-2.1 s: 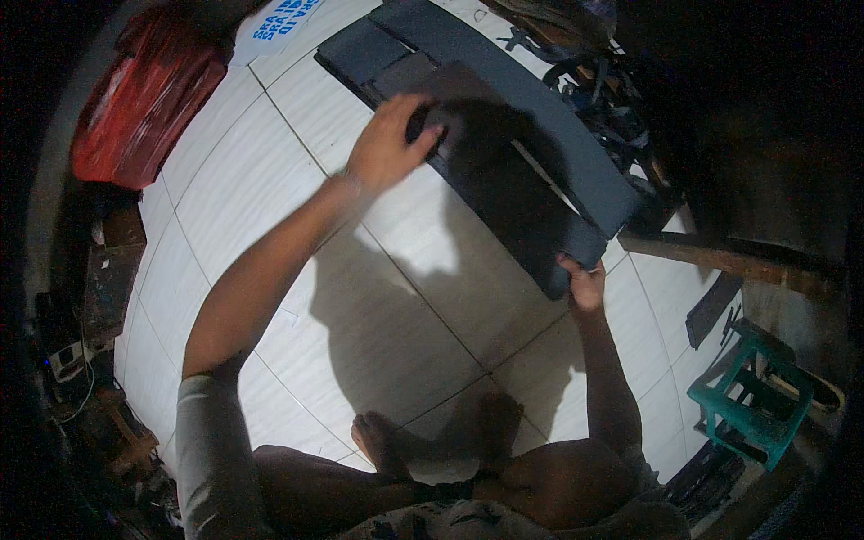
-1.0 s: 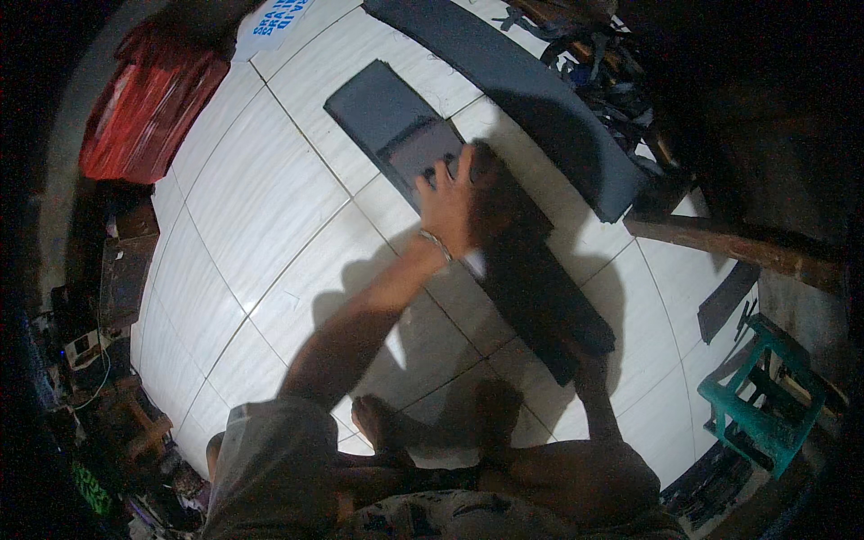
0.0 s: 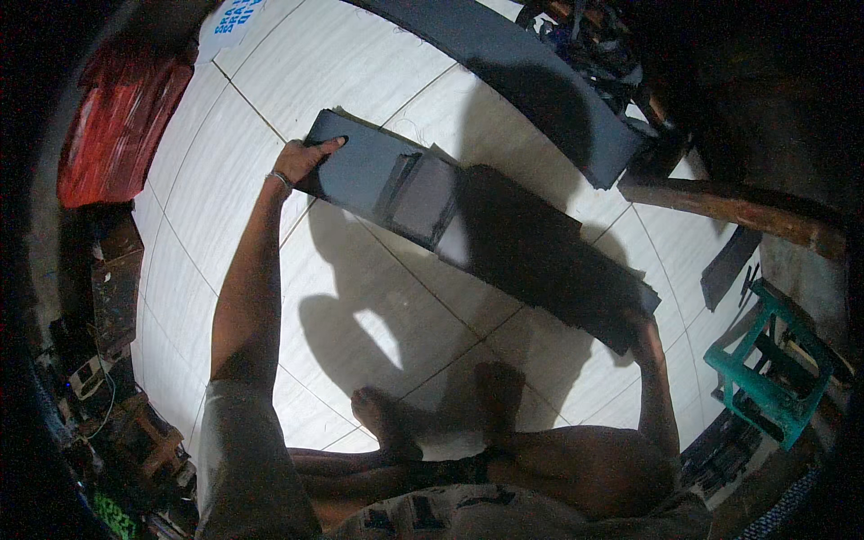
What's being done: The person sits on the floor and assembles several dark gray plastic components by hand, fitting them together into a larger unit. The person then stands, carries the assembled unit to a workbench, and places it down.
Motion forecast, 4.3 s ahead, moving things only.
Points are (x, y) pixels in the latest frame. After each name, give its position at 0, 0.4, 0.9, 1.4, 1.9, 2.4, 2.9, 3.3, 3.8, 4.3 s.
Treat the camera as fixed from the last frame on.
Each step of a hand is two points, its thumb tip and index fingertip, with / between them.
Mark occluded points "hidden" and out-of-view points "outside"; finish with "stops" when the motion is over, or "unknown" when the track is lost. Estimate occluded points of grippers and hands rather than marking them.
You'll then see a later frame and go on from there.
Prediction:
stack of long dark gray strips: (486, 232) (488, 232) (503, 239) (525, 255) (528, 258) (415, 402) hidden hidden hidden hidden
stack of short gray-brown sheets: (486, 223) (491, 224) (514, 231) (530, 248) (533, 252) (408, 388) hidden hidden hidden hidden
left hand: (342, 143)/(315, 155) (340, 150)/(326, 152) (350, 174)/(320, 170) (407, 231)/(392, 224) (415, 278)/(420, 253) (305, 493)/(287, 466) unknown
right hand: (631, 313)/(625, 300) (633, 316)/(630, 302) (650, 326)/(651, 307) (636, 315)/(645, 299) (626, 320)/(639, 295) (585, 452)/(621, 416) unknown

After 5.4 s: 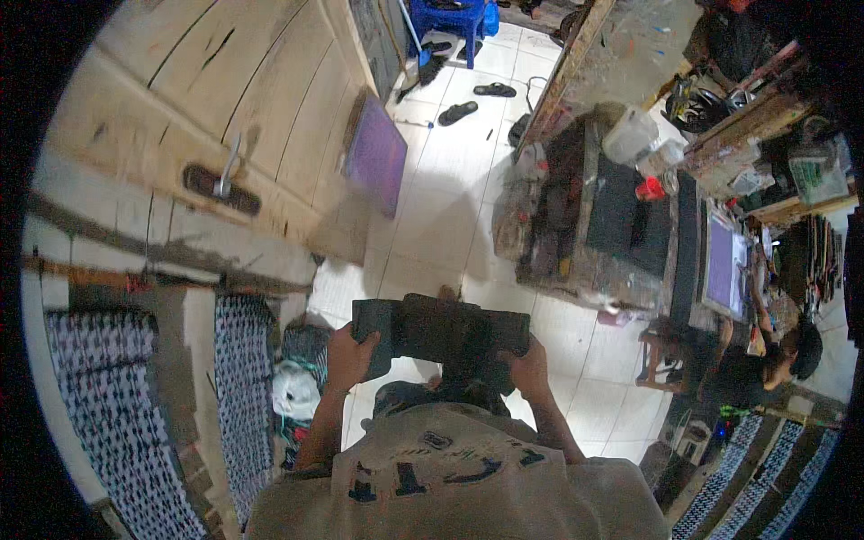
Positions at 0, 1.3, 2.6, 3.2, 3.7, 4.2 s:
stack of long dark gray strips: (441, 332) (500, 8) (637, 22) (688, 57) (728, 98) (755, 132)
stack of short gray-brown sheets: (437, 328) (500, 7) (636, 20) (689, 57) (728, 99) (755, 132)
left hand: (378, 338)/(367, 335) outside (634, 8)/(629, 7) (688, 45)/(684, 43) (723, 85)/(720, 83) (753, 116)/(750, 114)
right hand: (503, 353)/(512, 336) (527, 27)/(537, 31) (643, 35)/(652, 47) (686, 65)/(690, 75) (732, 109)/(734, 118) (757, 150)/(759, 156)

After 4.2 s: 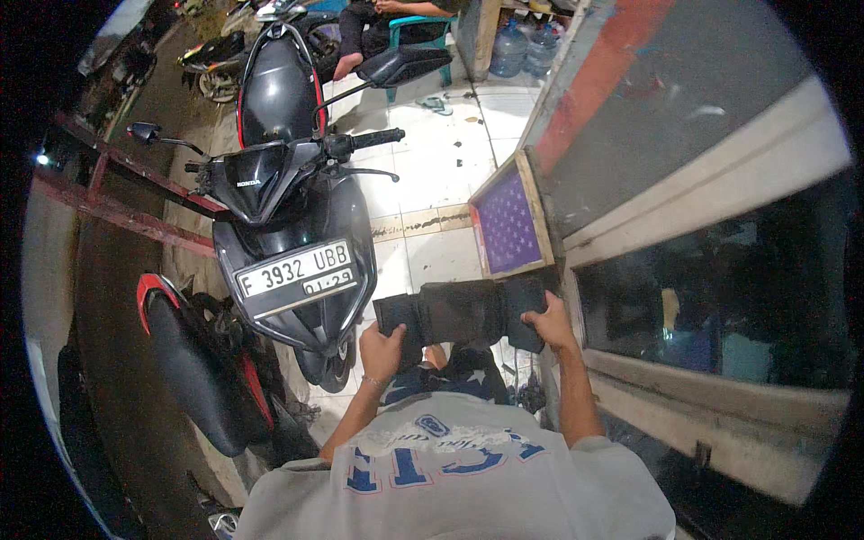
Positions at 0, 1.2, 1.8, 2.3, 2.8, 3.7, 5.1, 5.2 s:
stack of long dark gray strips: (460, 315) (423, 180) (416, 173) (416, 165) (417, 129) (470, 46) (615, 26) (619, 26)
stack of short gray-brown sheets: (456, 312) hidden (411, 173) (412, 171) (414, 133) (472, 46) (608, 24) (613, 24)
left hand: (403, 327)/(393, 329) (400, 230)/(396, 237) (406, 232)/(405, 234) (420, 204)/(421, 216) (416, 159)/(421, 171) (437, 52)/(427, 59) (594, 13)/(585, 14) (599, 14)/(589, 14)
right hand: (526, 316)/(530, 298) (461, 161)/(454, 152) (438, 140)/(430, 136) (420, 130)/(409, 130) (423, 99)/(415, 99) (502, 41)/(502, 43) (639, 40)/(640, 41) (643, 39)/(644, 41)

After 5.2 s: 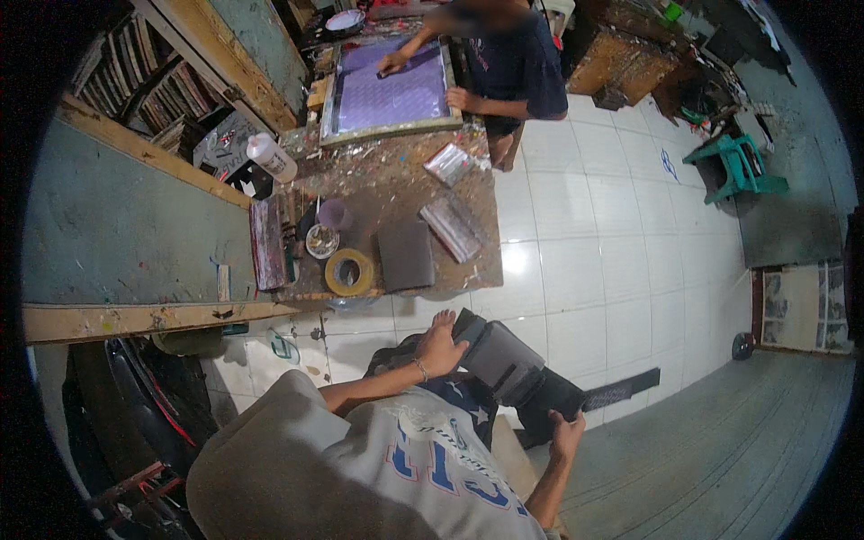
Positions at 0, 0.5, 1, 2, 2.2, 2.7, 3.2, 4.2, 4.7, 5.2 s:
stack of long dark gray strips: (513, 370) (585, 317) (610, 274) (556, 178) (550, 165) (509, 134) (445, 133) (410, 141) (411, 156) (414, 169)
stack of short gray-brown sheets: (502, 359) (569, 311) (593, 273) (540, 182) (533, 170) (496, 141) (434, 140) (409, 142) (415, 155) (421, 168)
left hand: (464, 347)/(451, 322) (538, 300)/(521, 300) (561, 262)/(540, 263) (502, 186)/(484, 195) (493, 178)/(473, 188) (451, 150)/(434, 163) (383, 147)/(366, 162) (339, 153)/(331, 158) (322, 176)/(305, 183) (317, 191)/(300, 194)
right hand: (552, 414)/(563, 401) (621, 347)/(625, 332) (650, 296)/(650, 285) (622, 197)/(617, 187) (617, 179)/(610, 169) (590, 150)/(583, 142) (522, 139)/(517, 130) (489, 143)/(490, 136) (509, 153)/(508, 147) (520, 162)/(519, 161)

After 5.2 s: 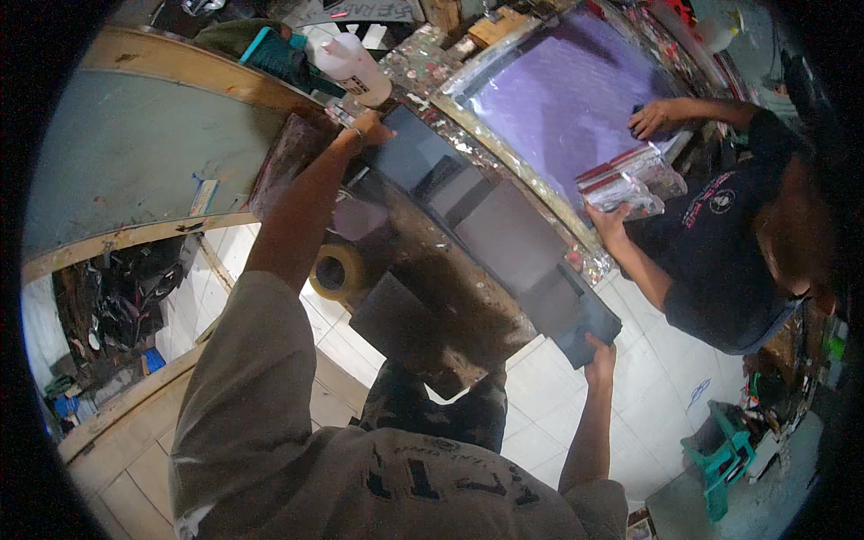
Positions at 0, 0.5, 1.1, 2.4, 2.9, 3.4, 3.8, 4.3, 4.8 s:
stack of long dark gray strips: (499, 232) (502, 234) (493, 232) (487, 220) stops
stack of short gray-brown sheets: (509, 235) (509, 237) (494, 227) (510, 227) (508, 226) (513, 223) (510, 223) (508, 219) (487, 201)
left hand: (393, 136)/(377, 118) (385, 129)/(378, 110) (376, 124)/(366, 104) (491, 214)/(469, 174) (496, 216)/(473, 187) (492, 215)/(476, 185) (494, 214)/(475, 178) (482, 206)/(466, 179) (389, 309)/(377, 288)
right hand: (590, 336)/(594, 326) (588, 336)/(593, 326) (580, 328)/(584, 317) (536, 247)/(560, 255) (526, 229)/(550, 245) (525, 221)/(539, 230) (528, 224)/(530, 227) (515, 230)/(527, 223) (509, 210)/(519, 203)

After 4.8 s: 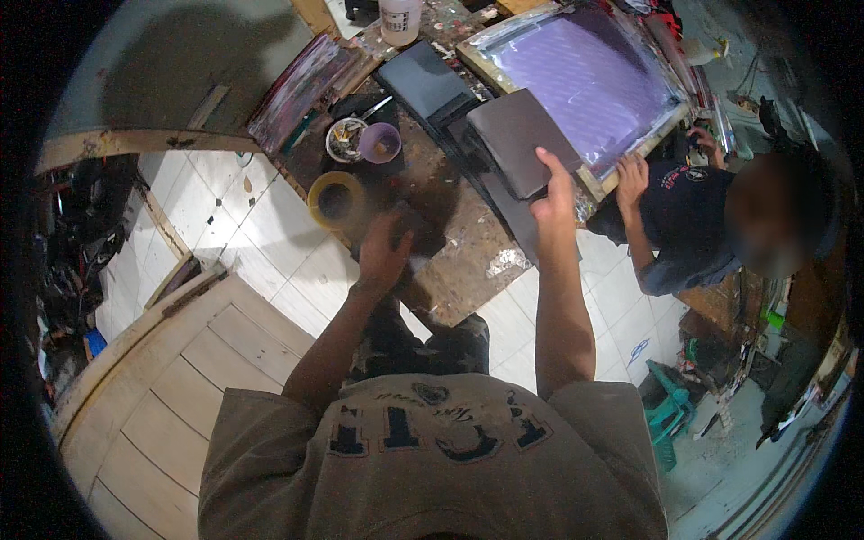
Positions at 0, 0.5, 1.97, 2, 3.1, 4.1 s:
stack of short gray-brown sheets: (522, 140) (518, 266) (479, 273) stops
stack of short dark gray sheets: (408, 239) (400, 244) (391, 249) (393, 247) (409, 243) (377, 295)
left hand: (410, 234)/(397, 213) (384, 267)/(369, 270) (368, 277)/(356, 266) (372, 277)/(362, 270) (405, 268)/(385, 265) (341, 305)/(358, 287)
right hand: (540, 150)/(539, 148) (539, 282)/(541, 264) (508, 289)/(515, 283) (515, 290)/(528, 285) (409, 245)/(427, 212) (386, 334)/(379, 288)

